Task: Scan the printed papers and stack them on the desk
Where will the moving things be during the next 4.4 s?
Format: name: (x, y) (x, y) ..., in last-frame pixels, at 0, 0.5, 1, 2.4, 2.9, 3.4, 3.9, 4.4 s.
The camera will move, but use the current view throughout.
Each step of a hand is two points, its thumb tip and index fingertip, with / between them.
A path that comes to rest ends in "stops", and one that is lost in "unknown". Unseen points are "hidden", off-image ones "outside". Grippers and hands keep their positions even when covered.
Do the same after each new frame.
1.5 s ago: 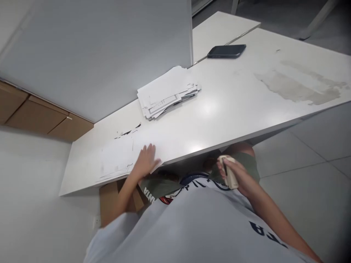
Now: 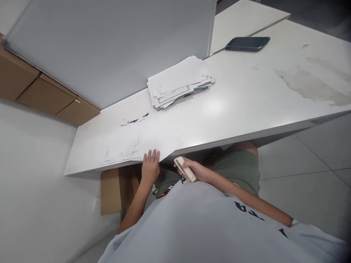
cream handheld scanner: (185, 169) (177, 170) (179, 169) hidden hidden hidden (219, 171) (224, 168)
white printed paper sheet: (158, 142) (159, 143) (161, 141) hidden (167, 76) (176, 85) stops
white printed paper sheet: hidden hidden hidden (114, 148) (114, 148) (114, 148) (124, 147) (140, 145)
right hand: (179, 164)/(178, 163) (169, 165)/(169, 165) (171, 163)/(171, 163) unknown

